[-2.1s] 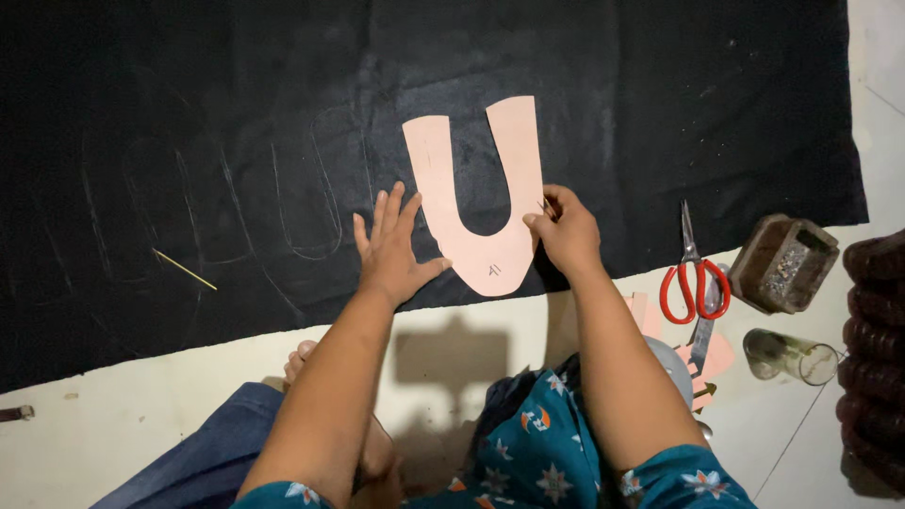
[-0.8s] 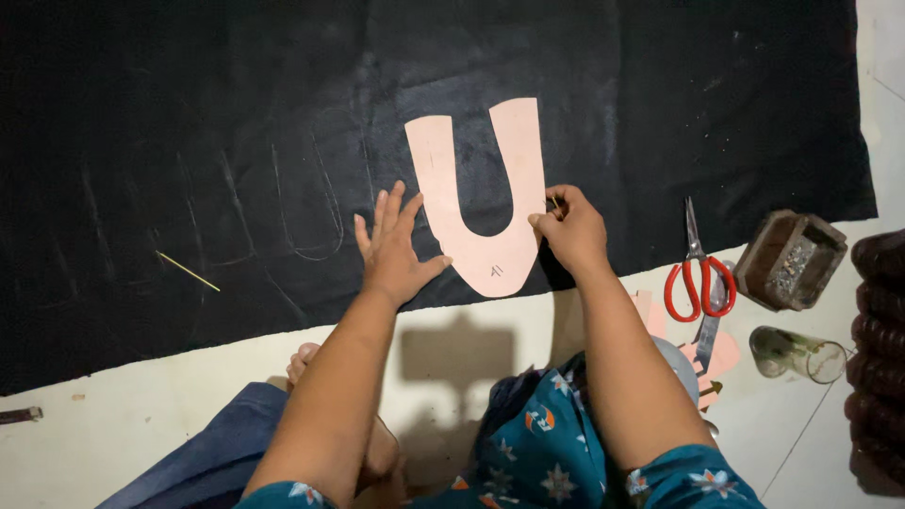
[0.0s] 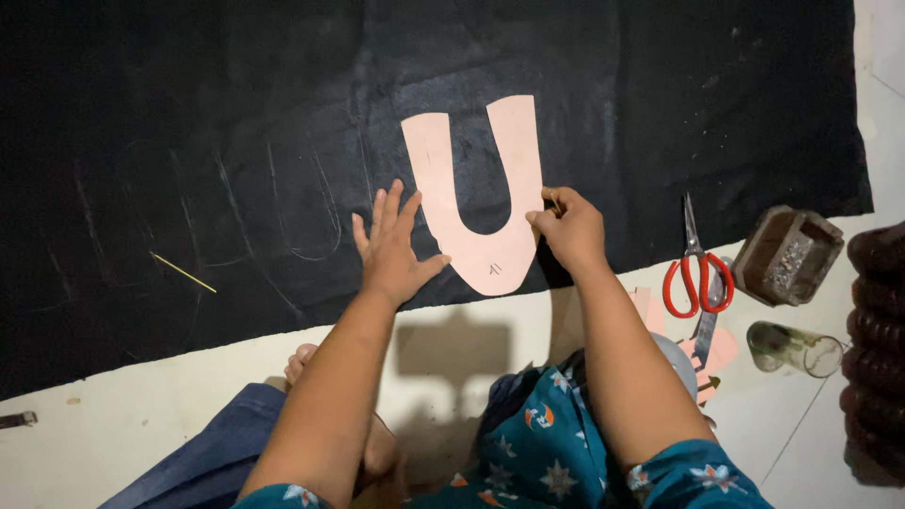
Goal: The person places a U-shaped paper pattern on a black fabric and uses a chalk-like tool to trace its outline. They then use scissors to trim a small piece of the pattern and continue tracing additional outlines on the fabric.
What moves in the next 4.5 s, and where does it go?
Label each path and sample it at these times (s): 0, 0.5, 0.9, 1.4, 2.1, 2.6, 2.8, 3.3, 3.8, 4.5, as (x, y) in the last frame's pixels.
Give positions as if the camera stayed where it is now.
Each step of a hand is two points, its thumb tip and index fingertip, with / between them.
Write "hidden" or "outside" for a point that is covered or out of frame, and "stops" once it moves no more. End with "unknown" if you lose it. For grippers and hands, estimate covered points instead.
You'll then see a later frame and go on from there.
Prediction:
thin yellow marking pen: (552, 205) (551, 205) (553, 204) (557, 205) (430, 205) (432, 211) (441, 183) (430, 207) (426, 205) (418, 176)
left hand: (448, 262)/(416, 194) (447, 264)/(417, 196) (448, 263)/(418, 193) (450, 261)/(421, 193) (486, 257)/(477, 253) (479, 268)/(472, 259) (474, 264)/(464, 249) (476, 276)/(471, 258) (476, 274)/(470, 263) (470, 239)/(467, 214)
right hand: (532, 214)/(544, 193) (532, 217)/(544, 196) (533, 215)/(547, 196) (534, 213)/(551, 193) (429, 200)/(427, 201) (425, 210)/(429, 207) (433, 168)/(435, 173) (429, 204)/(428, 205) (421, 203)/(417, 200) (410, 174)/(410, 174)

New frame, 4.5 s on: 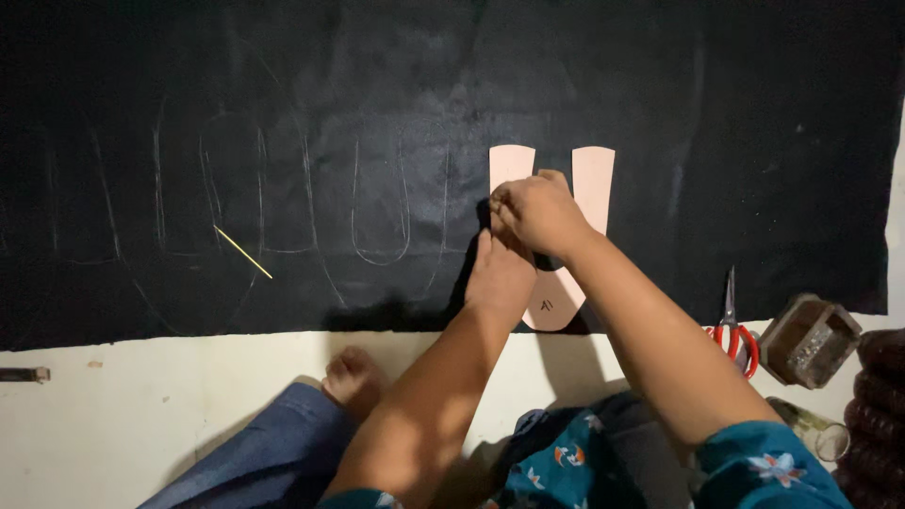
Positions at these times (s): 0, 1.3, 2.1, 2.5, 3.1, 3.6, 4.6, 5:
thin yellow marking pen: (495, 204) hidden (506, 128) (535, 136) (521, 138) (514, 140) (555, 138) (558, 135)
left hand: (519, 269)/(518, 243) (519, 245)/(509, 224) (521, 234)/(513, 200) (520, 234)/(516, 190) (524, 233)/(519, 185) (522, 231)/(516, 189) (521, 230)/(523, 180) (522, 230)/(523, 177)
right hand: (488, 200)/(486, 199) (495, 144)/(497, 135) (497, 117)/(497, 110) (532, 127)/(527, 117) (528, 133)/(520, 128) (528, 138)/(518, 133) (560, 132)/(558, 128) (559, 128)/(556, 126)

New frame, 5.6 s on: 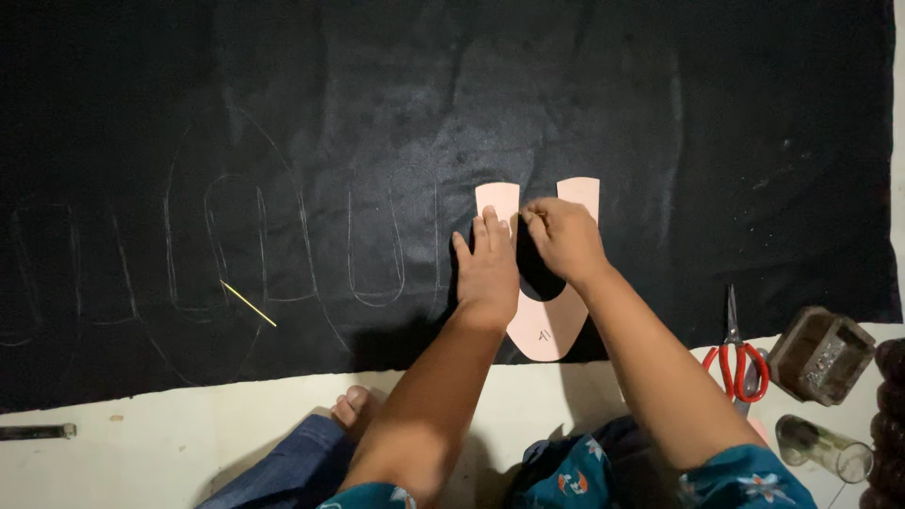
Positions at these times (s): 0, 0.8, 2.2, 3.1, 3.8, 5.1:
thin yellow marking pen: (523, 213) (522, 240) (570, 270) (565, 233) (561, 198) (564, 206)
left hand: (501, 263)/(502, 218) (504, 295)/(501, 227) (497, 297)/(495, 224) (494, 282)/(495, 224) (492, 282)/(494, 225) (511, 278)/(552, 222)
right hand: (527, 211)/(524, 207) (529, 243)/(525, 237) (576, 272)/(576, 268) (571, 232)/(571, 228) (566, 196)/(564, 194) (574, 205)/(568, 202)

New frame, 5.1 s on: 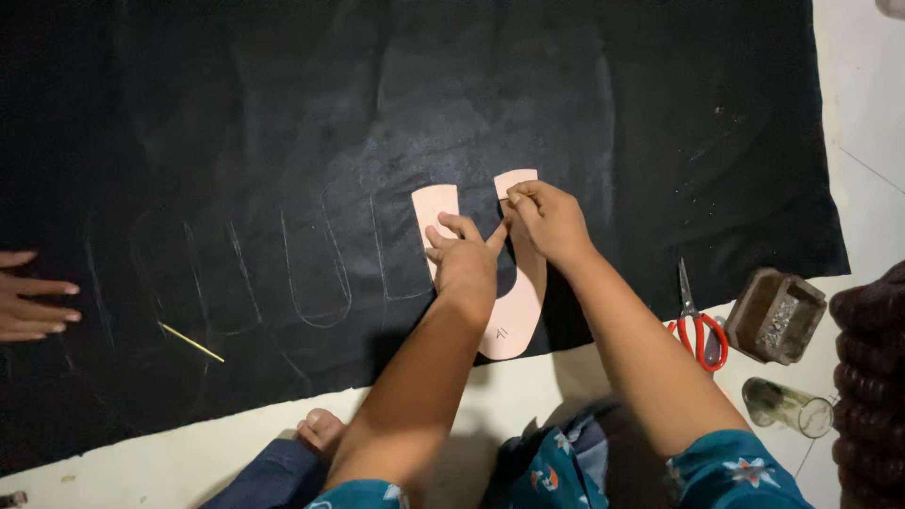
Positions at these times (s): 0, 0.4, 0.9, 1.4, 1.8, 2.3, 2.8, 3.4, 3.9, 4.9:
thin yellow marking pen: (508, 197) (504, 178) (505, 175) (521, 170) (541, 169) (509, 176) (550, 172) (548, 176) (550, 182) (551, 321)
left hand: (466, 276)/(500, 213) (459, 278)/(498, 214) (447, 277)/(500, 213) (448, 277)/(503, 215) (443, 273)/(502, 218) (445, 273)/(503, 217) (456, 275)/(507, 213) (445, 274)/(500, 230) (455, 273)/(508, 217) (468, 302)/(495, 222)
right hand: (516, 194)/(512, 192) (508, 172)/(505, 169) (511, 171)/(506, 166) (528, 169)/(524, 163) (543, 168)/(538, 164) (520, 173)/(515, 167) (554, 169)/(551, 166) (552, 176)/(551, 171) (559, 180)/(555, 178) (560, 329)/(554, 319)

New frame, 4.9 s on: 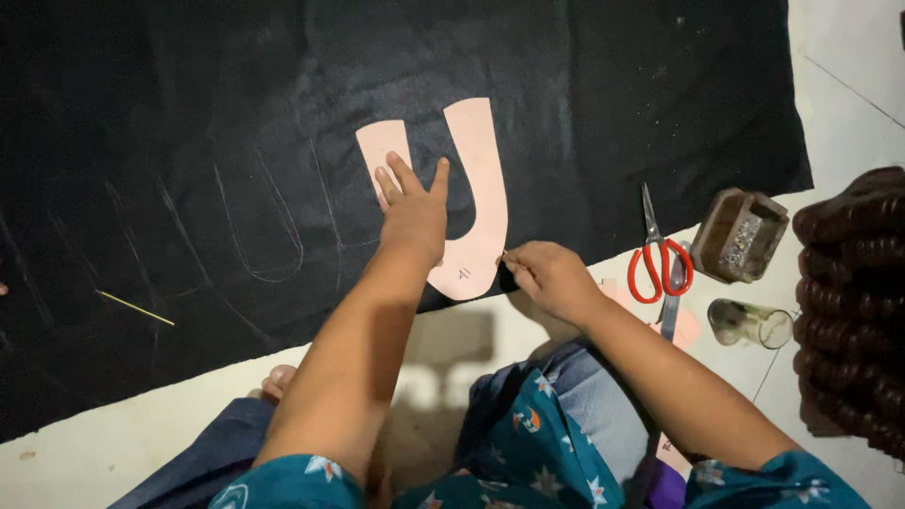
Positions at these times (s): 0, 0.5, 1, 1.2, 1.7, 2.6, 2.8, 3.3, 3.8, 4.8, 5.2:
thin yellow marking pen: (505, 256) (496, 282) (492, 292) (487, 295) (468, 305) (449, 293) (447, 292) (464, 299) (489, 287) (425, 277) (442, 288)
left hand: (420, 244)/(441, 158) (448, 271)/(431, 159) (447, 266)/(412, 170) (458, 286)/(421, 178) (462, 290)/(429, 178) (449, 285)/(425, 179) (450, 285)/(420, 178) (452, 285)/(414, 179) (451, 284)/(416, 182) (420, 257)/(417, 183) (420, 255)/(418, 183)
right hand: (514, 263)/(508, 254) (510, 290)/(498, 281) (507, 297)/(493, 287) (502, 305)/(486, 294) (490, 321)/(472, 310) (467, 305)/(452, 293) (468, 307)/(449, 294) (475, 308)/(462, 299) (498, 293)/(490, 291) (439, 285)/(426, 277) (453, 295)/(445, 288)

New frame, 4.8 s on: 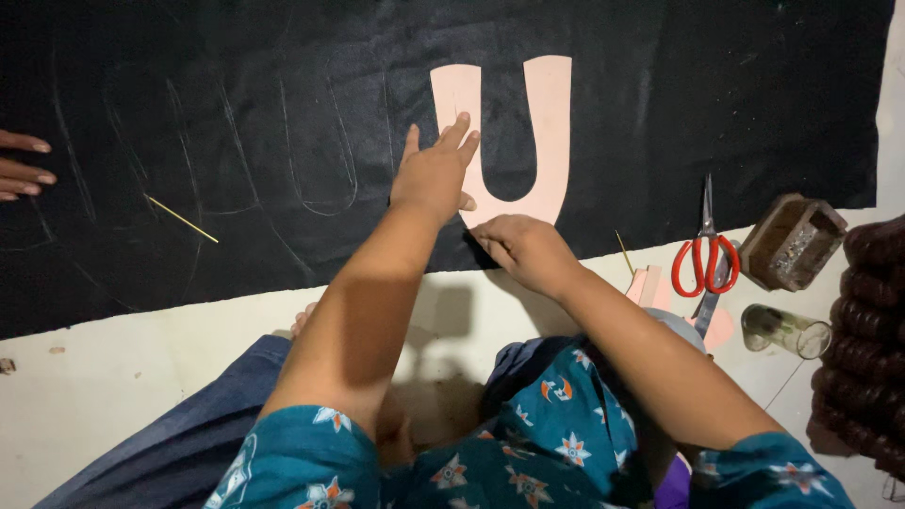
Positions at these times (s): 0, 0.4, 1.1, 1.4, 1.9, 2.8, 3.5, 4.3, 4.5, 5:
thin yellow marking pen: (474, 233) (488, 248) (467, 221) (499, 258) (471, 201) (444, 177) (457, 204) (591, 97) (587, 100) (561, 222)
left hand: (467, 212)/(478, 134) (467, 211)/(478, 134) (464, 202)/(474, 135) (464, 200)/(476, 132) (514, 208)/(496, 198) (510, 217)/(491, 194) (499, 245)/(489, 205) (477, 251)/(522, 198) (490, 244)/(527, 198) (483, 243)/(525, 201)
right hand: (486, 244)/(474, 233) (499, 256)/(491, 248) (485, 234)/(475, 225) (511, 266)/(499, 256) (479, 204)/(473, 199) (451, 175)/(446, 172) (462, 210)/(463, 213) (605, 93)/(600, 85) (596, 97)/(591, 88) (569, 235)/(560, 221)

